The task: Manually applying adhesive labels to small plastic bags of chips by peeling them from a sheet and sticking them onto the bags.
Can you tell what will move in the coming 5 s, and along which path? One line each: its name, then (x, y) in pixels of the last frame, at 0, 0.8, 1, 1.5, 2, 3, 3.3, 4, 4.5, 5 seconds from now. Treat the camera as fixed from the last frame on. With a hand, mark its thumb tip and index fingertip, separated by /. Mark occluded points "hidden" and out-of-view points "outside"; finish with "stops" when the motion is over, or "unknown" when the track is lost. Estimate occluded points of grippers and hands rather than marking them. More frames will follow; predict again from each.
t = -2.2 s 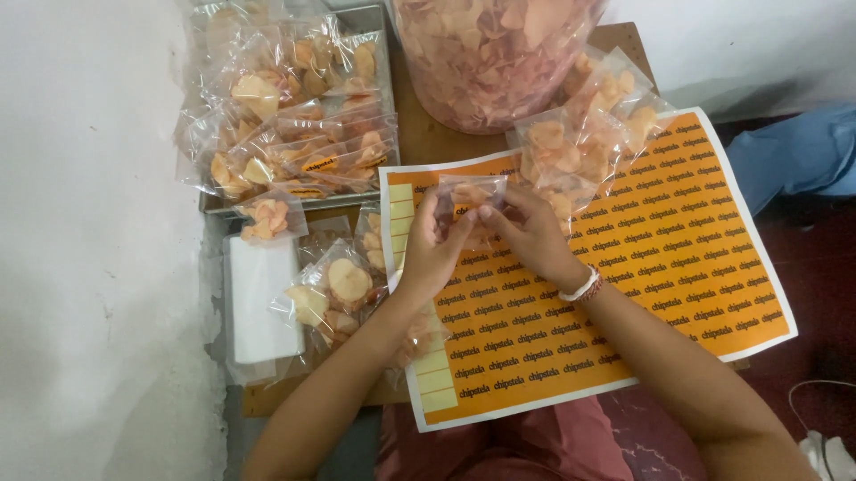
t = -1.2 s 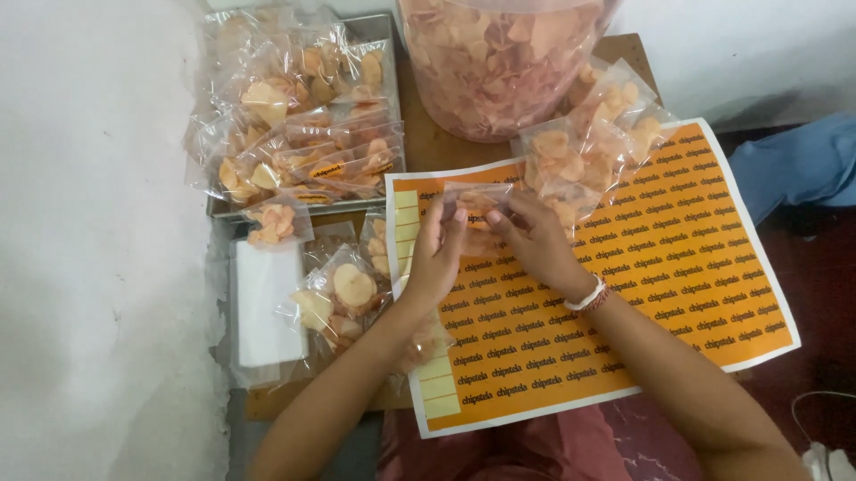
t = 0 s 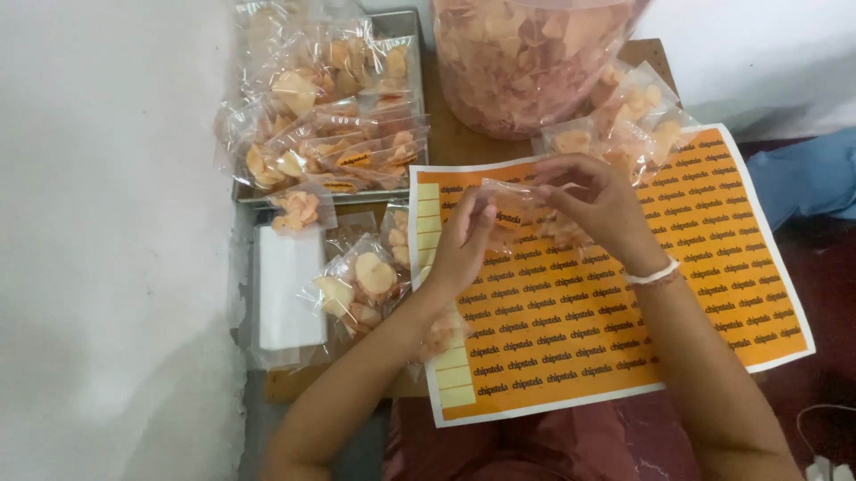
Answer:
small clear bag of chips: (512, 215) (388, 61) (339, 64) (347, 80) (348, 106) hidden hidden hidden hidden hidden
left hand: (504, 204)/(511, 184) (522, 233)/(523, 217) (523, 235)/(526, 223) (520, 233)/(526, 226) (518, 228)/(525, 226) (417, 191)/(398, 183) (431, 200)/(404, 191) (431, 193)/(406, 174) (443, 195)/(417, 173) (449, 203)/(432, 176)
right hand: (543, 191)/(538, 173) (414, 49)/(428, 40) (369, 56)/(362, 37) (364, 69)/(347, 50) (375, 104)/(343, 106) (483, 202)/(466, 204) (489, 202)/(469, 203) (465, 201)/(457, 189) (459, 211)/(458, 201) (464, 206)/(462, 196)

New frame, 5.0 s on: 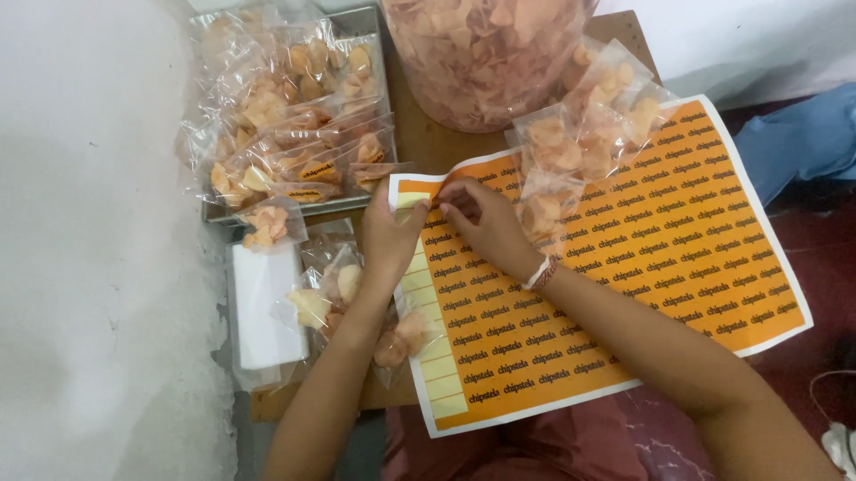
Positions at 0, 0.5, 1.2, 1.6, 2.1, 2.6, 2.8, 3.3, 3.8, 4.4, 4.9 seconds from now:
small orange chipstela sticker: hidden hidden hidden hidden hidden hidden (447, 206) (443, 203) (457, 187) (459, 183) (453, 181)
left hand: (426, 205)/(408, 178) (425, 208)/(414, 186) (428, 208)/(421, 189) (430, 207)/(425, 189) (431, 206)/(426, 187) (434, 209)/(428, 191) (434, 208)/(428, 191) (432, 203)/(426, 187) (420, 197)/(410, 180) (450, 208)/(459, 203) (455, 206)/(469, 193)
right hand: (442, 206)/(440, 197) (437, 207)/(439, 203) (438, 204)/(440, 206) (440, 204)/(441, 210) (447, 199)/(444, 209) (442, 205)/(446, 210) (448, 205)/(446, 210) (447, 204)/(445, 206) (469, 197)/(464, 201) (475, 197)/(469, 188) (469, 204)/(461, 181)

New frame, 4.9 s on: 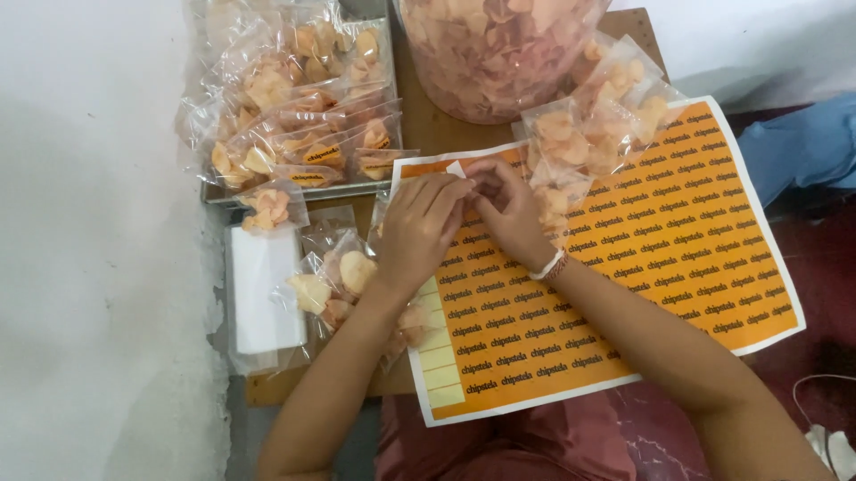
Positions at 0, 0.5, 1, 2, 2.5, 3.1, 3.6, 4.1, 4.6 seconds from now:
small clear bag of chips: (408, 327) (408, 327) (408, 327) (398, 331) (449, 181) (479, 170) (447, 170) (454, 171) (460, 169)
small orange chipstela sticker: (456, 171) (458, 176) (452, 182) (402, 197) (530, 77) (549, 80) (487, 156) (476, 173) (467, 190)
left hand: (458, 196)/(473, 182) (446, 189)/(453, 171) (440, 186)/(432, 166) (364, 172)/(374, 158) (418, 191)/(411, 178) (479, 193)/(475, 181) (452, 186)/(452, 159) (439, 191)/(436, 162) (446, 188)/(442, 149)
right hand: (471, 195)/(464, 172) (461, 186)/(470, 155) (466, 186)/(465, 183) (423, 301)/(418, 204) (487, 174)/(547, 82) (513, 158)/(561, 90) (506, 168)/(496, 162) (482, 180)/(479, 171) (480, 190)/(479, 180)

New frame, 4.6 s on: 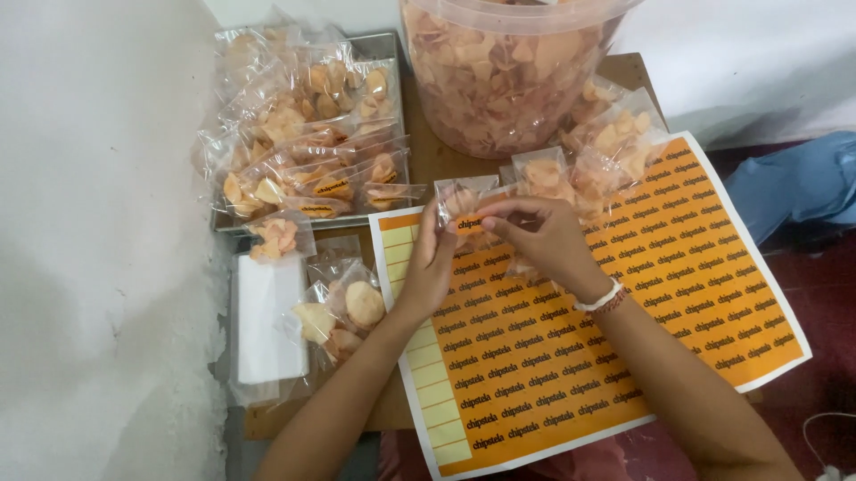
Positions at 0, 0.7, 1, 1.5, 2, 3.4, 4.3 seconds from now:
left hand: (451, 222)/(447, 183) (453, 245)/(448, 194) (460, 246)/(451, 191) (466, 241)/(450, 195) (457, 232)/(448, 199) (461, 226)/(455, 190) (451, 220)/(442, 182)
right hand: (485, 225)/(484, 214) (489, 227)/(487, 216) (490, 228)/(488, 215) (487, 230)/(487, 215) (484, 229)/(485, 215) (470, 220)/(489, 171) (478, 222)/(478, 191)

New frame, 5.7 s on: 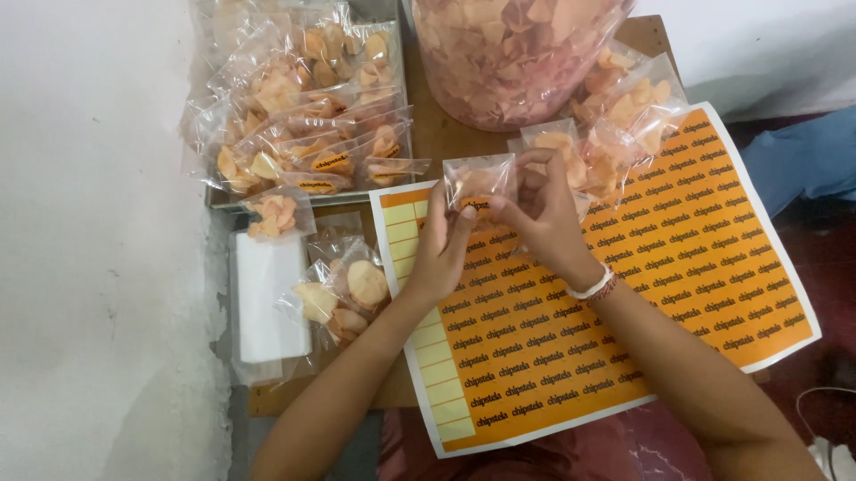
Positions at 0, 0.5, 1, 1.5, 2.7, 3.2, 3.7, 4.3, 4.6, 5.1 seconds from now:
small clear bag of chips: (480, 190) (485, 189) (476, 188) (472, 185) (493, 195) (483, 100) (321, 16) (312, 57) (312, 70) (304, 61)
small orange chipstela sticker: (477, 204) (489, 204) (473, 203) (473, 204) hidden (486, 130) hidden hidden hidden hidden
left hand: (469, 211)/(462, 170) (476, 211)/(470, 173) (458, 211)/(454, 172) (460, 203)/(457, 169) (493, 208)/(480, 168) (525, 265)/(503, 190) (521, 272)/(514, 211) (518, 273)/(515, 216) stops
right hand: (497, 199)/(513, 162) (472, 206)/(508, 158) (486, 200)/(493, 169) (489, 200)/(486, 173) (524, 203)/(521, 187) (517, 113)/(538, 102) (352, 31)/(360, 26) (344, 65)/(352, 62) (337, 75)/(332, 96) (391, 92)/(386, 84)

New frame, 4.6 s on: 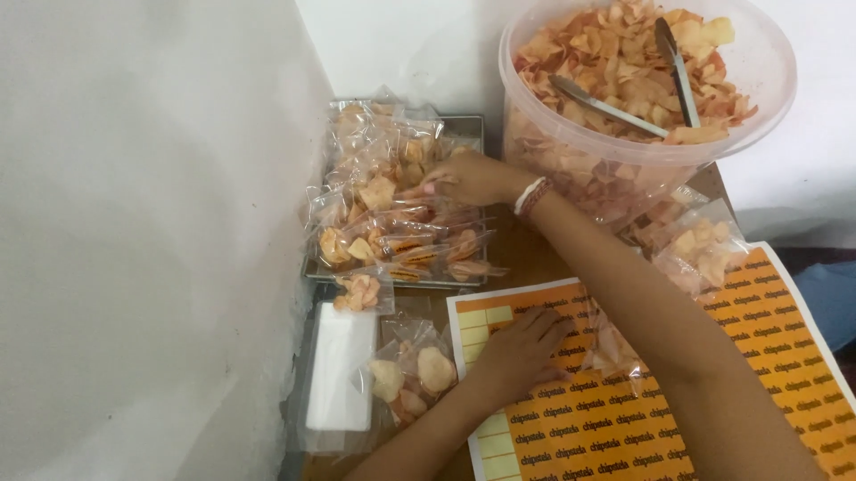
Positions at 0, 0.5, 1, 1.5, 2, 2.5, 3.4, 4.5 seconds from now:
small clear bag of chips: (460, 164) (460, 164) (449, 161) (446, 153) (452, 151) (556, 274) (553, 256) (560, 261)
left hand: (568, 377)/(568, 323) (568, 375)/(568, 324) (569, 373)/(564, 323) (566, 374)/(563, 323) (568, 377)/(566, 325) (545, 323)/(536, 314) (474, 274)/(463, 289) (480, 301)/(467, 297)
right hand: (427, 186)/(418, 199) (464, 195)/(459, 188) (448, 136)/(451, 139) (443, 157)/(447, 151) (461, 165)/(462, 151) (583, 293)/(565, 278) (569, 294)/(534, 268) (556, 302)/(550, 285)

